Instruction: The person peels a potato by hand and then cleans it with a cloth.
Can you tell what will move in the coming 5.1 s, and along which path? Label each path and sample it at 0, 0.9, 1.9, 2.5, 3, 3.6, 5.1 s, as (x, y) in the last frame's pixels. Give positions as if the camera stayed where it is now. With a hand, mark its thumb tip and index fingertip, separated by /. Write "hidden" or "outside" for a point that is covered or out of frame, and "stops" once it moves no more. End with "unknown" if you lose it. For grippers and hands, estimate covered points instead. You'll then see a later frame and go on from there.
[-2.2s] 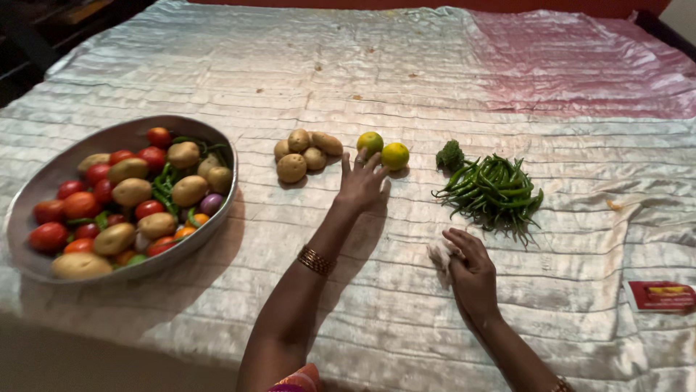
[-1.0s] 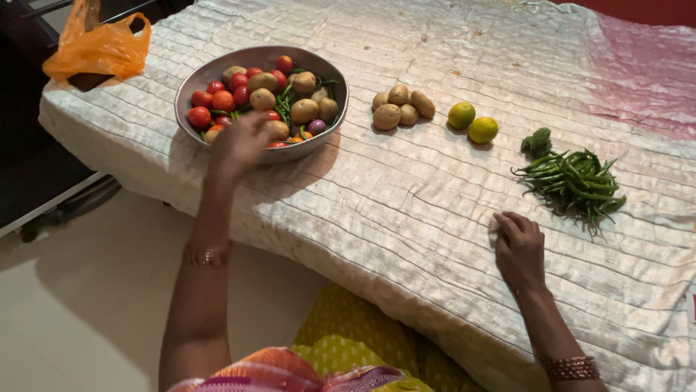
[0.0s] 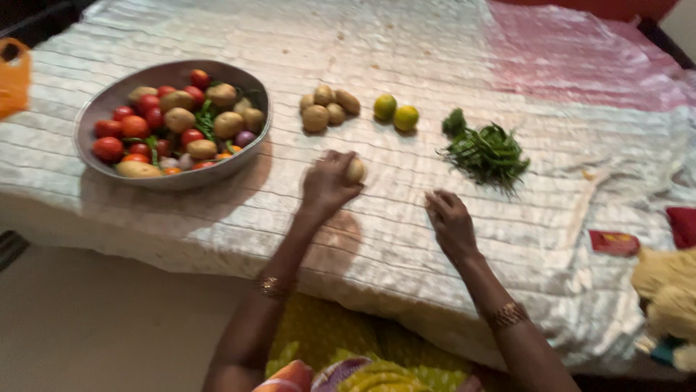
small tan potato: (352, 170) (422, 216) (424, 206) (417, 207) (422, 208) (422, 213) (416, 209)
small white cloth wad: (431, 203) (431, 214) (436, 208) (424, 198) (438, 206) (430, 202) (416, 203)
left hand: (361, 190)/(354, 156) (434, 238)/(420, 200) (429, 226)/(416, 189) (422, 225)/(416, 197) (421, 224)/(422, 190) (415, 226)/(424, 198) (428, 226)/(410, 200)
right hand: (428, 206)/(427, 195) (433, 211)/(424, 203) (435, 208)/(434, 194) (423, 219)/(425, 199) (442, 217)/(434, 199) (435, 215)/(430, 194) (414, 216)/(418, 204)

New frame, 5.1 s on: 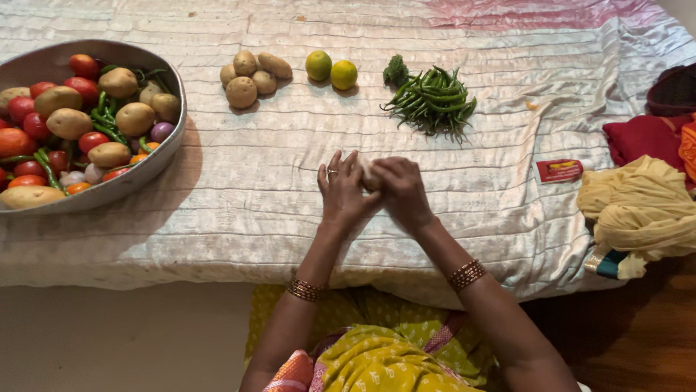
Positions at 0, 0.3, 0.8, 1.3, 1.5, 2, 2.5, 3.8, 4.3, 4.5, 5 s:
small white cloth wad: (369, 170) (390, 170) (368, 169) (369, 169) (369, 169) (387, 164) (386, 168) (406, 174) (377, 180) (392, 176) (383, 169)
right hand: (369, 183)/(371, 170) (395, 176)/(385, 158) (367, 183)/(367, 169) (375, 182)/(373, 162) (374, 184)/(372, 164) (392, 178)/(388, 159) (397, 180)/(388, 162) (415, 175)/(402, 162) (382, 182)/(381, 168) (400, 177)/(395, 164) (385, 179)/(381, 160)

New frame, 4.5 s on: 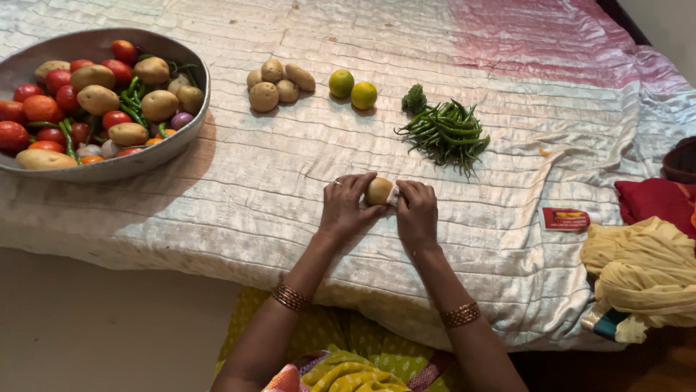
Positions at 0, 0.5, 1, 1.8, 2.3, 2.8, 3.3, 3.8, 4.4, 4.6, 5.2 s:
small tan potato: (378, 192) (376, 192) (367, 189) (370, 190) (376, 197) (375, 194) (382, 196) (380, 201) (368, 202) (373, 200) (381, 204)
small white cloth wad: (394, 195) (385, 186) (375, 176) hidden hidden (385, 187) (387, 186) (390, 185) (381, 193) (386, 196) (398, 194)
left hand: (391, 215)/(372, 176) (384, 214)/(367, 183) (368, 203)/(368, 172) (371, 200)/(373, 178) (391, 218)/(370, 179) (385, 214)/(372, 181) (392, 216)/(380, 185) (384, 218)/(373, 188) (376, 214)/(367, 188) (384, 215)/(366, 185) (390, 219)/(375, 188)
right hand: (401, 196)/(398, 183) (385, 197)/(384, 177) (365, 201)/(362, 180) (377, 202)/(378, 180) (396, 194)/(388, 179) (389, 194)/(386, 181) (397, 203)/(393, 184) (394, 205)/(391, 183) (380, 208)/(380, 185) (389, 206)/(385, 187) (403, 203)/(397, 181)

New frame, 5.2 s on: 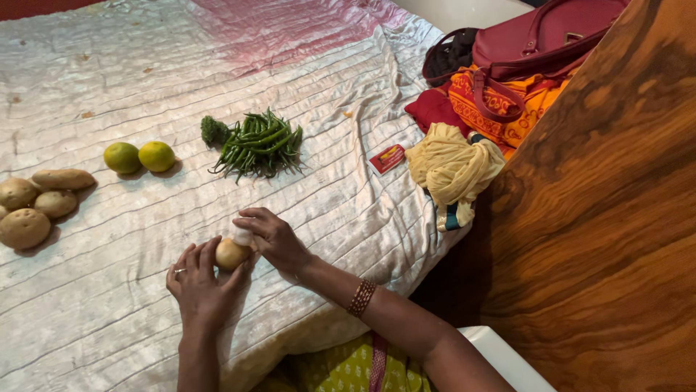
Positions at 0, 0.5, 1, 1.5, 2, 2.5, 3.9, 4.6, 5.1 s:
small tan potato: (231, 253) (224, 255) (216, 259) (192, 276) (204, 277) (193, 268) (36, 190) (26, 209) (26, 209)
small white cloth wad: (241, 234) (225, 244) hidden hidden hidden (231, 240) (185, 241) (178, 242) (189, 237)
left hand: (249, 263)/(216, 239) (247, 266)/(214, 242) (244, 266)/(213, 238) (233, 266)/(189, 236) (243, 273)/(202, 236) (232, 264)/(189, 235) (95, 212)/(51, 169) (64, 201)/(16, 173) outside
right hand: (252, 240)/(233, 223) (229, 253)/(222, 234) (229, 259)/(211, 240) (226, 278)/(203, 268) (220, 243)/(202, 242) (233, 236)/(215, 232) (194, 239)/(177, 232) (183, 253)/(173, 243) (193, 247)/(192, 245)

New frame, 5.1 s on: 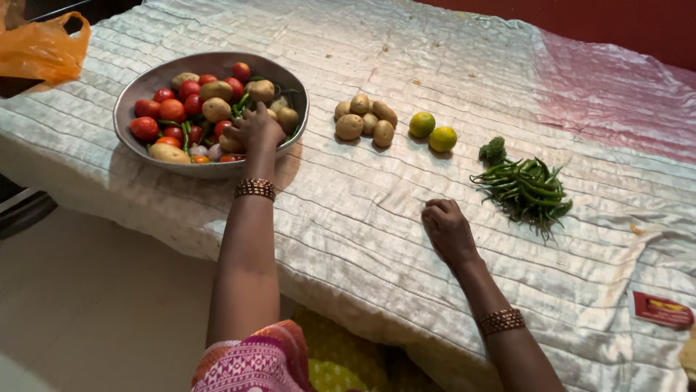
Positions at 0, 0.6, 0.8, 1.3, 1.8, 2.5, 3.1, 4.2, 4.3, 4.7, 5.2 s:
oval tan potato: (261, 120) (377, 149) (456, 207) (458, 221) (460, 225) (462, 224) (458, 223) (460, 223) (456, 222) (457, 223) (462, 223)
small white cloth wad: (428, 209) (436, 212) (477, 216) (456, 209) (465, 216) (475, 225) (469, 219) (471, 221) (462, 223) (459, 224) (474, 226)
left hand: (281, 135)/(259, 106) (384, 155)/(378, 139) (461, 209)/(457, 186) (468, 236)/(461, 209) (465, 241)/(461, 218) (473, 242)/(457, 201) (468, 242)/(462, 216) (472, 241)/(451, 216) (466, 237)/(449, 217) (464, 237)/(456, 212) (467, 243)/(453, 209)
right hand: (424, 217)/(425, 215) (437, 219)/(437, 210) (483, 219)/(479, 202) (461, 225)/(454, 211) (469, 228)/(465, 209) (477, 232)/(472, 214) (472, 235)/(470, 212) (474, 234)/(470, 212) (462, 233)/(461, 216) (461, 237)/(463, 215) (477, 238)/(475, 217)

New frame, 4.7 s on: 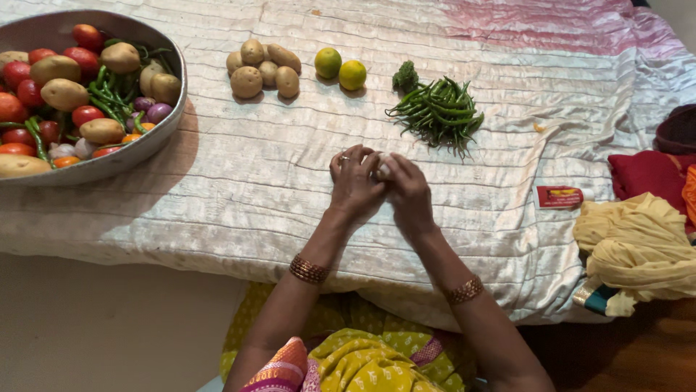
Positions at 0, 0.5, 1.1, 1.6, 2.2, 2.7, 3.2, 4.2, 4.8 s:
small white cloth wad: (384, 168) (401, 165) (402, 162) (400, 162) (398, 162) (396, 162) (390, 164) (377, 167) (383, 168)
left hand: (392, 179)/(380, 155) (396, 184)/(376, 152) (401, 181)/(388, 151) (383, 174)/(381, 155) (399, 185)/(375, 147) (395, 187)/(380, 153) (386, 185)/(375, 144) stops
right hand: (389, 180)/(385, 157) (406, 177)/(400, 156) (408, 175)/(400, 157) (371, 191)/(368, 166) (405, 177)/(399, 158) (399, 176)/(393, 161) (376, 197)/(370, 173) (381, 178)/(375, 166) (386, 177)/(383, 169)

